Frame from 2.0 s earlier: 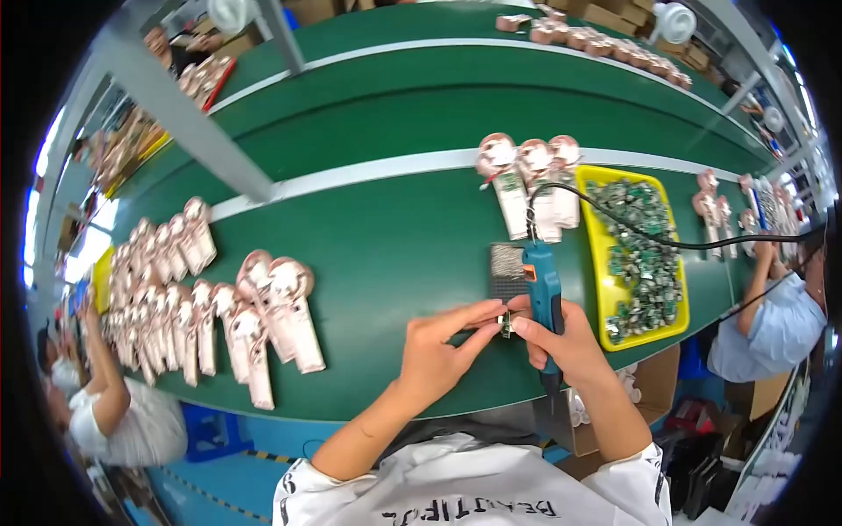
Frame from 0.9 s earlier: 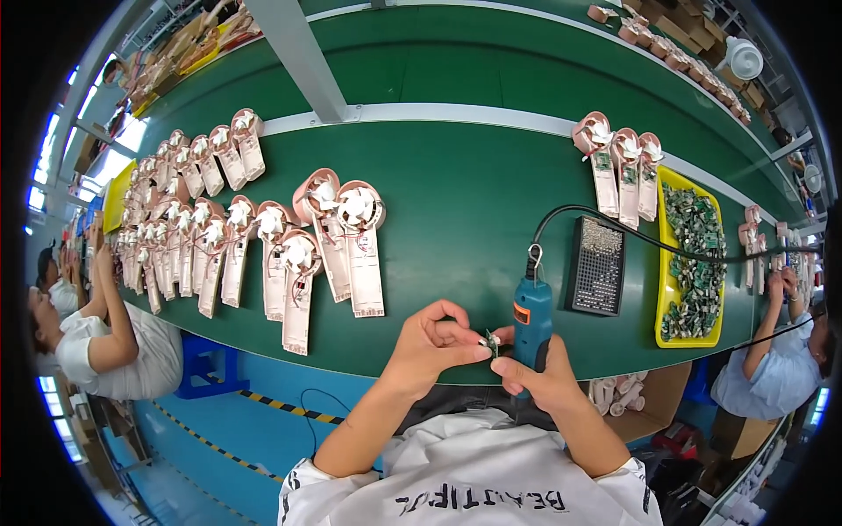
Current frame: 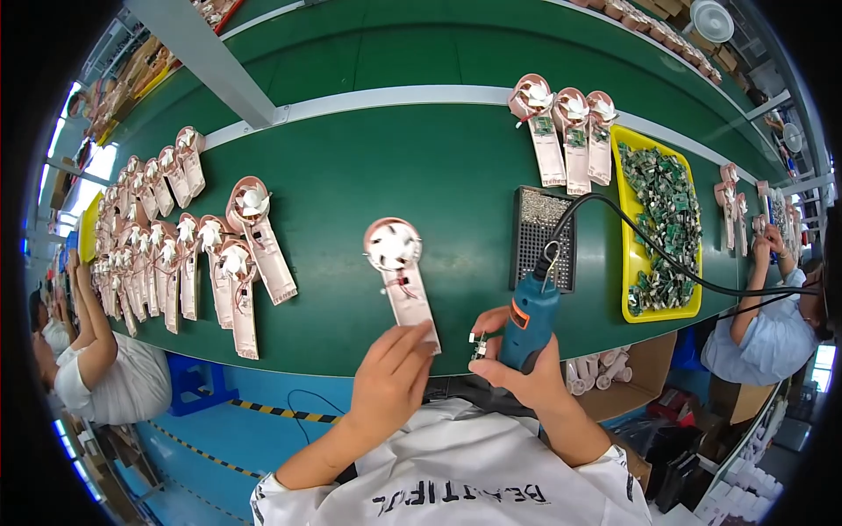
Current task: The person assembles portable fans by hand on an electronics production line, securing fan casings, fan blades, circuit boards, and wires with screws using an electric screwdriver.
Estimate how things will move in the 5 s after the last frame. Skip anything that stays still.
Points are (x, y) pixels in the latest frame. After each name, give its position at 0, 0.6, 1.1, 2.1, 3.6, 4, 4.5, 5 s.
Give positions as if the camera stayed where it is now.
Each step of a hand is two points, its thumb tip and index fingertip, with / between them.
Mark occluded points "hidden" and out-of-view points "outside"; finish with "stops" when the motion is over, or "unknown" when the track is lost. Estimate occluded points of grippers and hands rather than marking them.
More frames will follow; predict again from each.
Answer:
teal electric screwdriver: (530, 322) (485, 302) (491, 294) (456, 286) (658, 231) (659, 253) (603, 299) (592, 309)
pink fan casing with white blades: (403, 283) (417, 293) (412, 287) (415, 290) (482, 256) (482, 256) (483, 257) (489, 258)
small green circuit board: (479, 346) (451, 312) (418, 298) (419, 302) (485, 268) (486, 266) (488, 264) (493, 264)
left hand: (422, 359)/(429, 343) (409, 297)/(409, 284) (406, 297)/(404, 282) (412, 319)/(413, 293) (471, 292)/(469, 265) (474, 287)/(475, 261) (479, 283)/(483, 255) (481, 282)/(489, 254)
right hand: (472, 365)/(485, 325) (458, 334)/(467, 297) (449, 326)/(468, 285) (427, 310)/(444, 302) (694, 303)/(705, 167) (706, 335)/(693, 221) (610, 394)/(675, 249) (586, 406)/(671, 253)

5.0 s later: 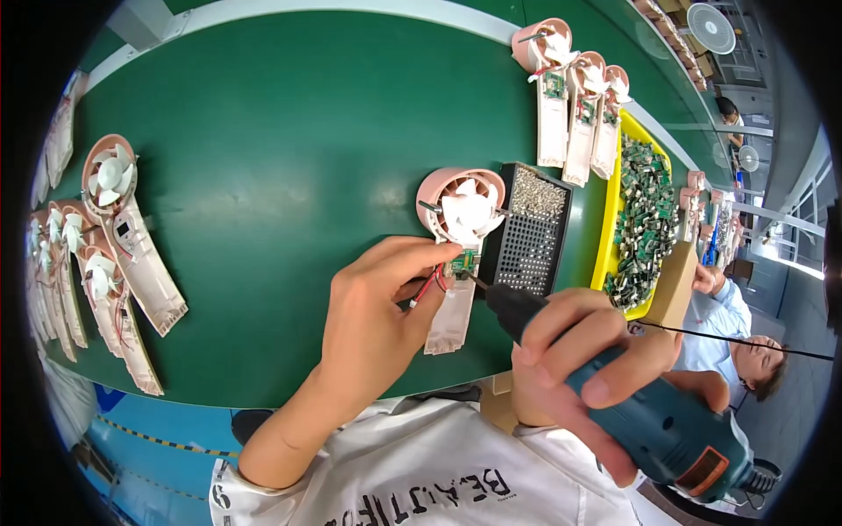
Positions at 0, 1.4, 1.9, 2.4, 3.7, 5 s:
teal electric screwdriver: (631, 401) (491, 293) (651, 193) (619, 165) (456, 318) (507, 353)
pink fan casing with white blades: (458, 258) (440, 316) (467, 64) (483, 68) (505, 73) (505, 73)
pink fan casing with white blades: (129, 233) (129, 233) (129, 233) (129, 233) (129, 233) (152, 232)
small green circuit board: (462, 264) (437, 318) (472, 59) (487, 64) (509, 70) (509, 70)
small green circuit board: hidden hidden hidden hidden (385, 360) (420, 371)
left hand: (438, 280)/(455, 247) (401, 321)/(403, 279) (441, 69)/(444, 41) (465, 80)/(470, 55) (370, 378)/(330, 350) (265, 311)/(251, 277)
right hand: (609, 499)/(742, 390) (451, 341)/(465, 269) (631, 213)/(658, 184) (614, 199)/(639, 166) (402, 374)/(405, 299) (423, 394)/(450, 327)

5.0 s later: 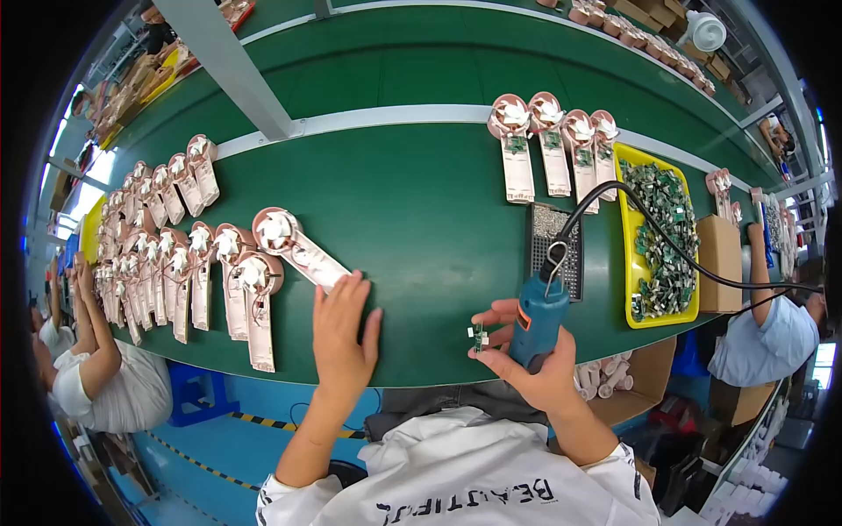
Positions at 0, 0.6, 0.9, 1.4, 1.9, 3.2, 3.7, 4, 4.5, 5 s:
teal electric screwdriver: (538, 322) (528, 305) (491, 279) (514, 271) (491, 282) (449, 270) stops
pink fan casing with white blades: (301, 251) (414, 293) (411, 294) (406, 293) stops
small green circuit board: (478, 338) (477, 328) (452, 310) (468, 307) (444, 309) (410, 308) stops
left hand: (374, 315)/(368, 285) (414, 335)/(413, 286) (409, 310)/(403, 295) (416, 323)/(417, 290) (391, 304)/(383, 297) (395, 311)/(384, 305) (394, 312)/(383, 308) (394, 313)/(383, 309) (395, 312)/(384, 307) (404, 324)/(392, 298)
right hand: (481, 360)/(495, 303) (488, 344)/(494, 295) (462, 324)/(466, 277) (475, 325)/(482, 272) (454, 328)/(459, 282) (416, 306)/(434, 290) stops

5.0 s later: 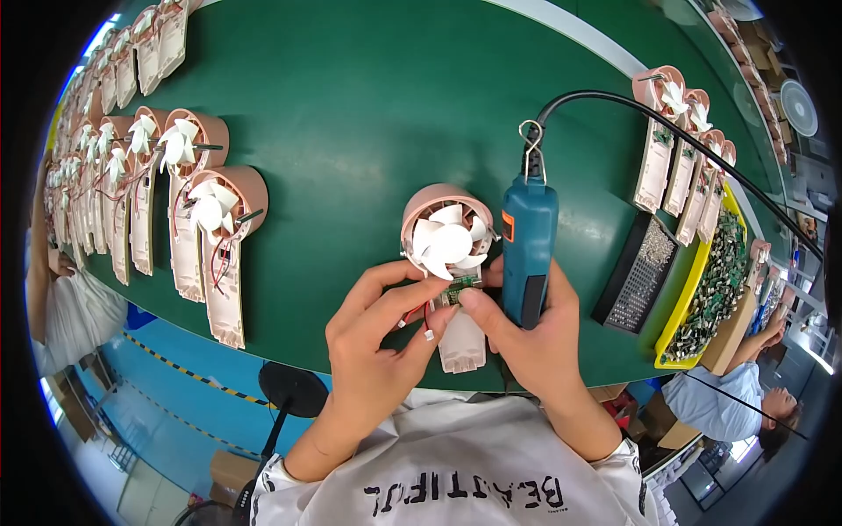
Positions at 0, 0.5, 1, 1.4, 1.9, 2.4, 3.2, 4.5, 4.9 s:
teal electric screwdriver: (528, 252) (529, 248) (529, 245) (527, 248) (715, 356) (742, 407) (692, 406) (728, 377) (713, 410)
pink fan casing with white blades: (455, 279) (456, 277) (456, 278) (456, 278) (459, 277) (520, 279) (549, 281) (576, 280) (590, 284)
small green circuit board: (459, 289) (461, 287) (459, 286) (461, 286) (464, 285) (520, 285) (550, 289) (576, 289) (591, 291)
left hand: (443, 311)/(439, 276) (443, 308)/(441, 280) (446, 303)/(442, 272) (447, 303)/(449, 270) (447, 301)/(451, 266) (504, 299)/(524, 268) (526, 302)/(552, 273) (555, 302)/(578, 274) (572, 303)/(591, 277)
right hand: (466, 294)/(492, 266) (465, 287)/(495, 262) (468, 285)/(496, 257) (470, 293)/(493, 262) (741, 386)/(714, 250) (734, 463)/(752, 393) (696, 463)/(700, 392) (719, 428)/(727, 340) (726, 454)/(723, 393)

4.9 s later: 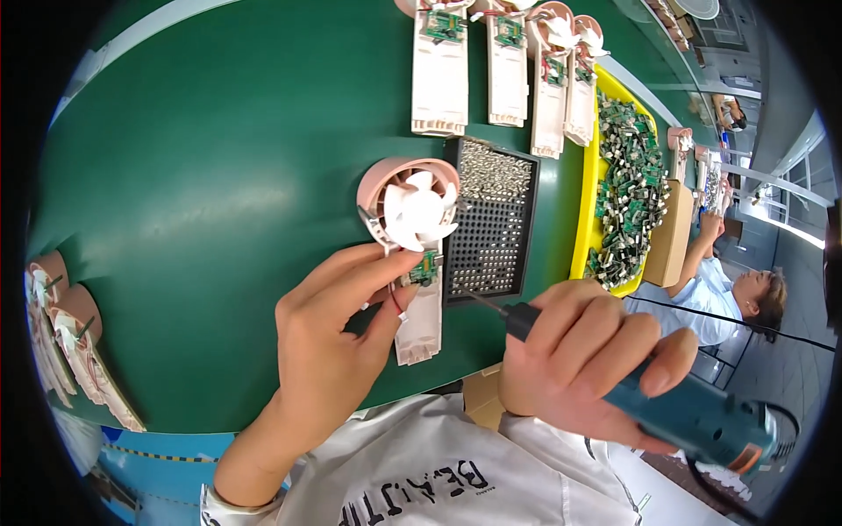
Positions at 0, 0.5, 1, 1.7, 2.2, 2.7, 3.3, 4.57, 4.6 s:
teal electric screwdriver: (651, 392) (625, 401) (655, 411) (500, 250) (511, 254) (522, 258) (482, 241) (595, 132) (598, 134)
pink fan casing with white blades: (417, 260) (423, 261) (421, 267) (407, 310) (388, 294) (391, 305) (331, 246) (353, 28) (354, 29)
small green circuit board: (421, 268) (428, 269) (424, 272) (409, 332) hidden hidden (334, 247) (357, 24) (358, 25)
left hand: (404, 290)/(410, 252) (402, 292)/(417, 253) (402, 292)/(417, 254) (380, 348)/(383, 309) (368, 339)/(365, 311) (364, 342)/(363, 304) (318, 262)/(303, 217) (347, 25)/(354, 6) (349, 28)/(355, 10)
right hand: (692, 443)/(660, 371) (645, 478)/(611, 375) (656, 470)/(632, 375) (432, 312)/(434, 286) (418, 275)/(399, 289) (411, 325)/(399, 306) (436, 309)/(436, 285) (591, 167)/(605, 157) (593, 169)/(608, 159)

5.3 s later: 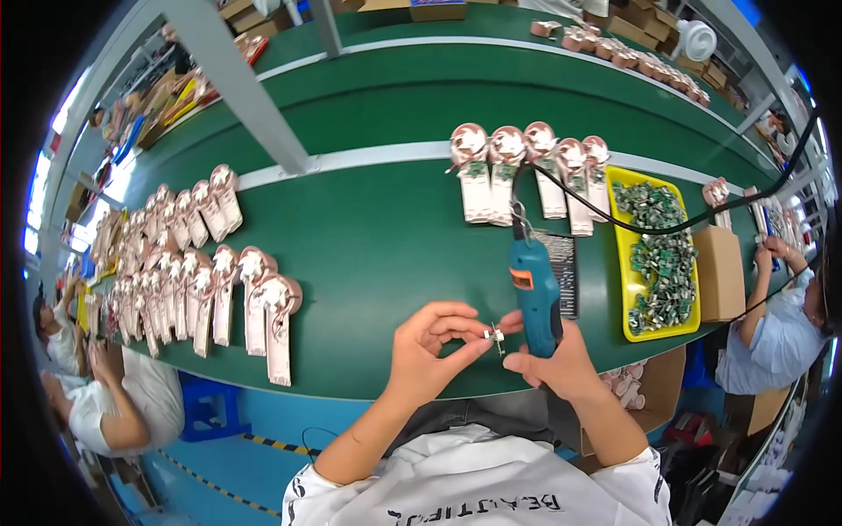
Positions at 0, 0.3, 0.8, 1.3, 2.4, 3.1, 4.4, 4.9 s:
teal electric screwdriver: (535, 297) (509, 316) (488, 315) (496, 317) (475, 335) (458, 335) (460, 301) (626, 279)
pink fan casing with white blades: (278, 326) (278, 326) (278, 326) (285, 322) (417, 338) (414, 335) (422, 337) (433, 329)
small green circuit board: (496, 337) (472, 357) (452, 351) (448, 352) (448, 357) (427, 348) (432, 350) (439, 341)
left hand: (485, 342)/(473, 308) (460, 364)/(441, 332) (437, 357)/(421, 339) (308, 357)/(300, 340) (409, 346)/(408, 336) (413, 347)/(408, 336) (417, 360)/(417, 343) (434, 356)/(429, 332)
right hand: (505, 356)/(509, 322) (481, 372)/(472, 350) (459, 367)/(454, 346) (455, 373)/(451, 340) (456, 371)/(460, 339) (448, 364)/(452, 330) (438, 351)/(452, 333) (663, 305)/(585, 280)

